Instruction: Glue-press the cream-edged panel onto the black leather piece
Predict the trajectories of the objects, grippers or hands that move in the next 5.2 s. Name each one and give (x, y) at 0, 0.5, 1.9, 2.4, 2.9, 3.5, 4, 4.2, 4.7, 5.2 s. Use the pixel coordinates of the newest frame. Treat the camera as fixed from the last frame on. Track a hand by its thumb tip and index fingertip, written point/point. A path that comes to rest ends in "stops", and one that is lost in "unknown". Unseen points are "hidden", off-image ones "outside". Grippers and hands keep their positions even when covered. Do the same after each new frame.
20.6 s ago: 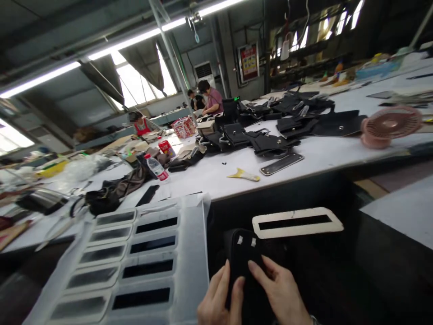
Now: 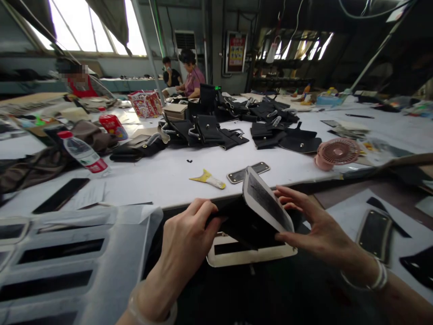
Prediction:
black leather piece: (242, 221) (242, 243) (224, 278) (221, 279) stops
cream-edged panel: (267, 202) (264, 222) (256, 245) stops
left hand: (218, 215)/(216, 214) (226, 239)/(223, 239) (203, 242)/(218, 237) (204, 244)/(215, 237) (203, 244)/(212, 236) (202, 244)/(212, 237) (203, 243)/(215, 237) (203, 244)/(213, 237) (207, 246)/(216, 236) (211, 247)/(216, 237)
right hand: (277, 231)/(280, 188) (274, 233)/(265, 210) (235, 249)/(221, 238) (230, 255)/(214, 246) (228, 253)/(211, 247) (227, 254)/(214, 251) (226, 254)/(213, 250) (225, 254)/(213, 251) (224, 255)/(213, 251) (228, 257)/(211, 246)

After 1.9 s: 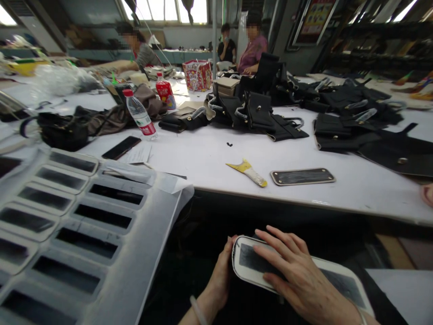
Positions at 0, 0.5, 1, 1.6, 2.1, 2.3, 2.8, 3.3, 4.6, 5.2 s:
black leather piece: (247, 293) (244, 293) (242, 294) (243, 296) (242, 295) (242, 296) (242, 296) (245, 296) (237, 277) (261, 238)
cream-edged panel: (301, 278) (299, 278) (299, 278) (301, 278) (301, 277) (301, 277) (302, 279) (303, 279) (295, 275) (291, 271)
left hand: (229, 238)/(245, 239) (230, 241)/(242, 237) (229, 241)/(239, 234) (228, 241)/(239, 236) (230, 241)/(243, 238) (229, 242)/(241, 237) (234, 247)/(244, 239) (238, 250)/(244, 239) (229, 252)/(238, 237) (234, 246)/(237, 229)
right hand: (269, 269)/(255, 248) (261, 272)/(244, 253) (259, 270)/(241, 252) (258, 269)/(243, 258) (256, 269)/(242, 257) (255, 268)/(242, 258) (253, 269)/(241, 257) (258, 273)/(240, 251) (269, 277)/(235, 252) (259, 269)/(241, 257)

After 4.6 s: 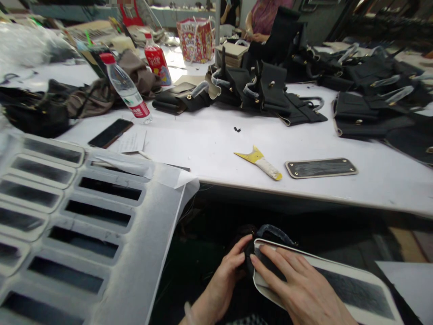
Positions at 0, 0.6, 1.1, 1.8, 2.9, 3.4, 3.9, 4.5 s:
black leather piece: (253, 284) (280, 242) (305, 247) (315, 251) (334, 257) hidden hidden hidden
cream-edged panel: (323, 289) (320, 285) (301, 271) (313, 276) (328, 283) (335, 293) (320, 281) (322, 286)
left hand: (242, 256)/(250, 237) (249, 250)/(251, 231) outside/(397, 323) outside/(384, 315) (371, 310)/(391, 316) (384, 283)/(390, 297) (376, 281)/(378, 290) (379, 285)/(386, 297)
right hand: (290, 287)/(251, 259) (282, 281)/(260, 268) (372, 280)/(343, 279) (342, 266)/(330, 271) (390, 293)/(364, 287) (396, 301)/(369, 298) (393, 306)/(365, 285) (396, 316)/(376, 290)

